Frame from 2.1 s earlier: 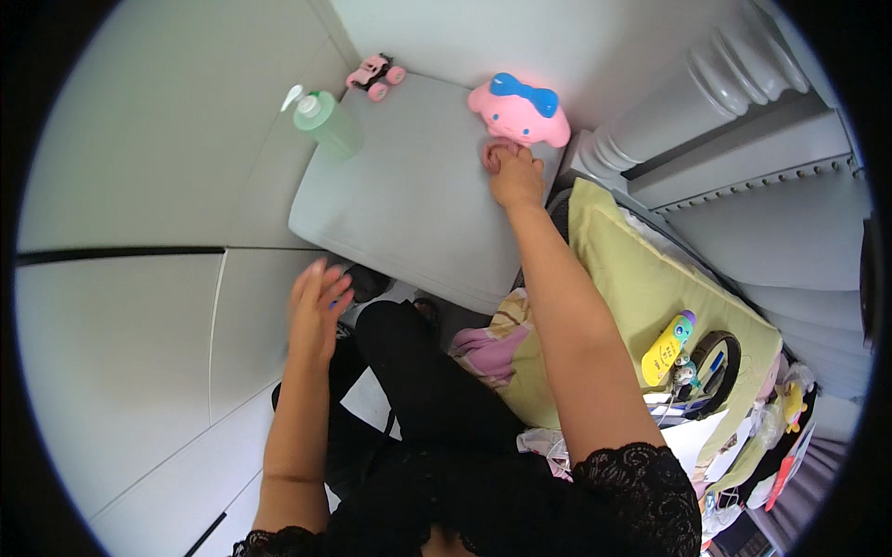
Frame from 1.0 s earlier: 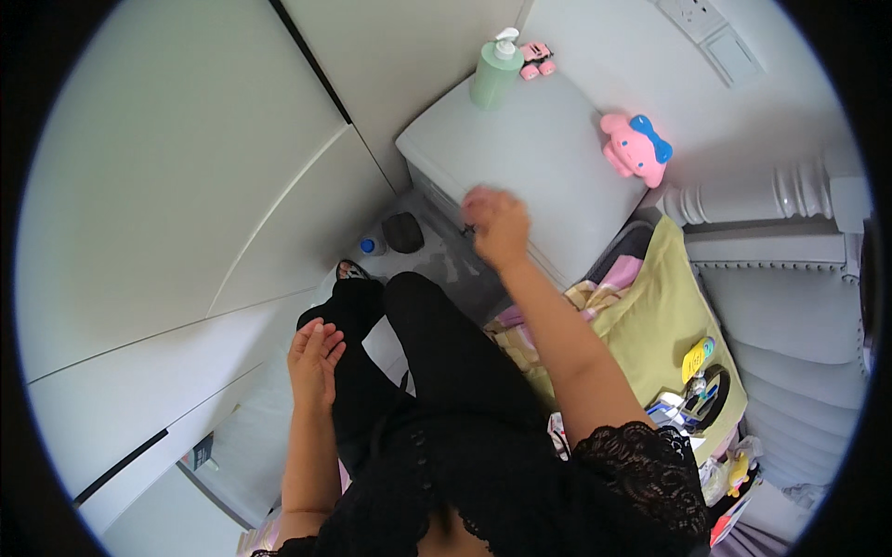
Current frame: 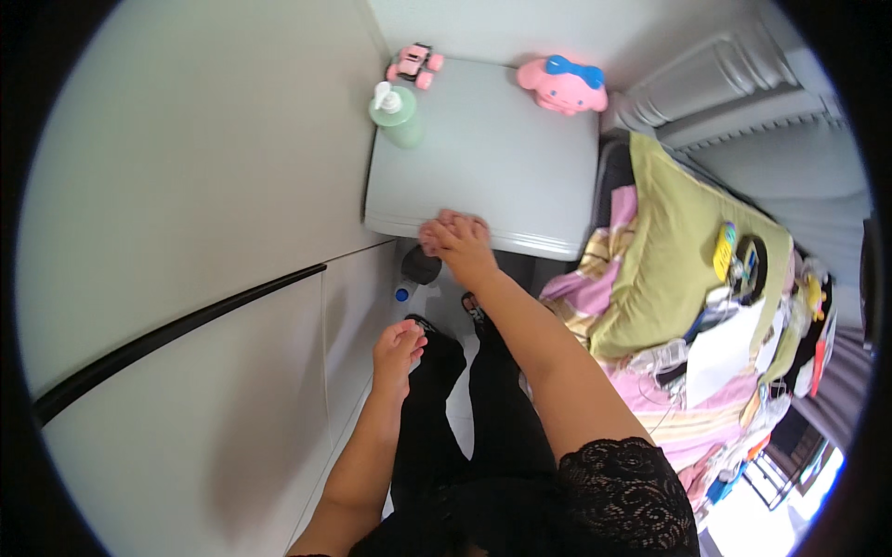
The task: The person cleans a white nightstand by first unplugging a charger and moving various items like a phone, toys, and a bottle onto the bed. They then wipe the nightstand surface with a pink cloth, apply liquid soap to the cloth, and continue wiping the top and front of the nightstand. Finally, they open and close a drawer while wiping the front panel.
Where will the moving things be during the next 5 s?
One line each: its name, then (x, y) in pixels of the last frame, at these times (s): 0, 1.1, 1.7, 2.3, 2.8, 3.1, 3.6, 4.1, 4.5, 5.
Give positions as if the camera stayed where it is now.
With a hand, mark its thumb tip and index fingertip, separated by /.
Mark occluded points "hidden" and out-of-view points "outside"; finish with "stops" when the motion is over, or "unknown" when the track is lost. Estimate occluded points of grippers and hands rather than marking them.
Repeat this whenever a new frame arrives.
pink cloth: (440, 230) (443, 227) (414, 247) (504, 256) (505, 238) (424, 234) (395, 231) (526, 240) (510, 238) (502, 251)
left hand: (416, 328)/(416, 324) (407, 350)/(407, 346) (395, 296)/(395, 293) (403, 244)/(412, 241) (404, 244)/(413, 241) (387, 244)/(398, 238) (390, 241)/(395, 233) (396, 242)/(403, 239) (397, 244)/(405, 242) (481, 229)/(485, 231)
right hand: (446, 256)/(439, 249) (432, 234)/(449, 218) (413, 253)/(415, 232) (513, 259)/(521, 245) (522, 241)/(532, 227) (442, 232)/(461, 217) (399, 239)/(392, 224) (524, 248)/(535, 242) (521, 235)/(535, 231) (512, 247)/(526, 240)

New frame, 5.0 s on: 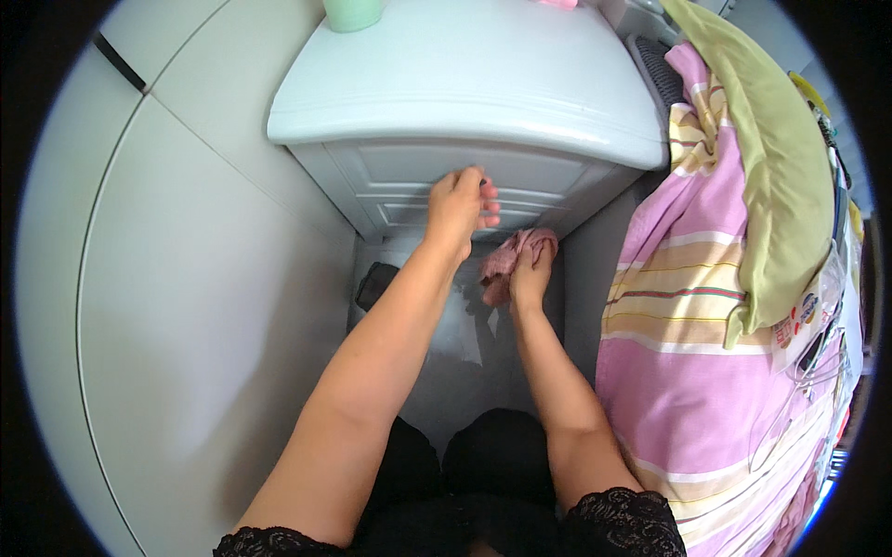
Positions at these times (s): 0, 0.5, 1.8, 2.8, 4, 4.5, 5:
pink cloth: (513, 259) (527, 340) (519, 374) (518, 336) (485, 219) (586, 194) (523, 236)
white top drawer: (471, 170) (468, 241) (460, 276) (467, 229) (469, 169) stops
left hand: (479, 170)/(486, 183) (477, 315)/(486, 322) (475, 364)/(483, 365) (477, 282)/(488, 289) (366, 229)/(373, 231) (383, 236)/(384, 237) (378, 274)/(364, 262)
right hand: (529, 246)/(544, 238) (569, 313)/(571, 300) (547, 325)/(541, 325) (549, 305)/(529, 304) (480, 226)/(517, 205) (567, 211)/(592, 190) (494, 230)/(525, 222)

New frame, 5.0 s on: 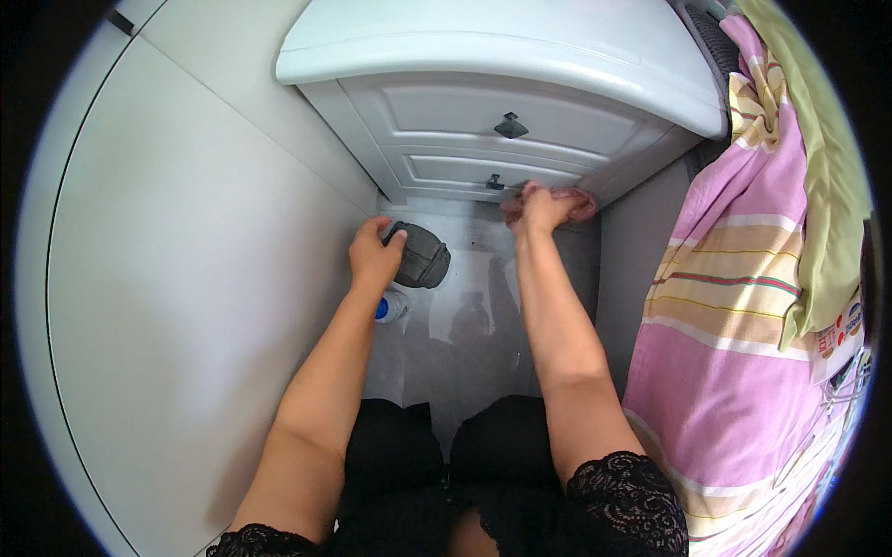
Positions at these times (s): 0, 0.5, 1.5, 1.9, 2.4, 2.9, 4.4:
pink cloth: (557, 203) (526, 202) (523, 270) (526, 244) (500, 189) (544, 169) (400, 75)
black mesh pouch: (418, 256) (426, 250) (438, 306) stops
purple toy figure: hidden hidden hidden (445, 227) (475, 217) (487, 160) outside
left hand: (400, 235)/(384, 222) (438, 284)/(425, 226) (456, 212)/(455, 195) (434, 239)/(439, 216) (464, 204)/(476, 200) (463, 152)/(493, 167) (273, 125)/(259, 112)
right hand: (527, 194)/(560, 188) (519, 203)/(543, 185) (531, 261)/(535, 239) (533, 241)/(541, 218) (517, 224)/(517, 190) (540, 204)/(538, 165) (385, 128)/(370, 82)

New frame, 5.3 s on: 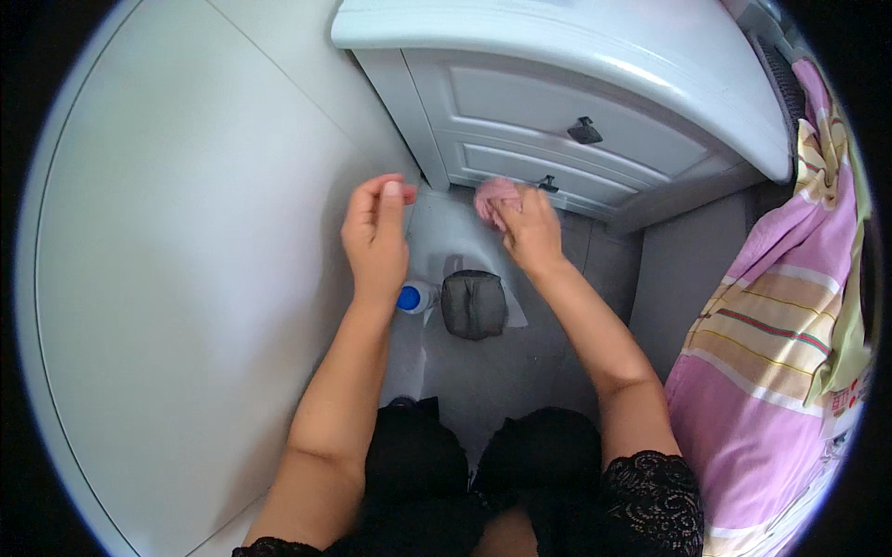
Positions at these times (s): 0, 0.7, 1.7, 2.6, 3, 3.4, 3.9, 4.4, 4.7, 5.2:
pink cloth: (496, 199) (452, 152) (549, 164) (509, 184) (529, 194) (600, 209) (622, 227) (508, 203) (464, 172) (432, 169)
left hand: (387, 185)/(397, 179) (440, 195)/(442, 197) (451, 199)/(454, 204) (439, 202)/(444, 207) (436, 204)/(441, 209) (448, 206)/(452, 211) (444, 206)/(448, 211) (450, 205)/(451, 208) (411, 200)/(419, 209) (395, 207)/(408, 217)
right hand: (506, 222)/(497, 201) (470, 183)/(464, 167) (519, 157)/(558, 164) (497, 182)/(522, 172) (539, 190)/(545, 181) (591, 202)/(596, 205) (623, 211)/(634, 211) (515, 196)/(514, 188) (458, 188)/(458, 169) (433, 183)/(422, 168)

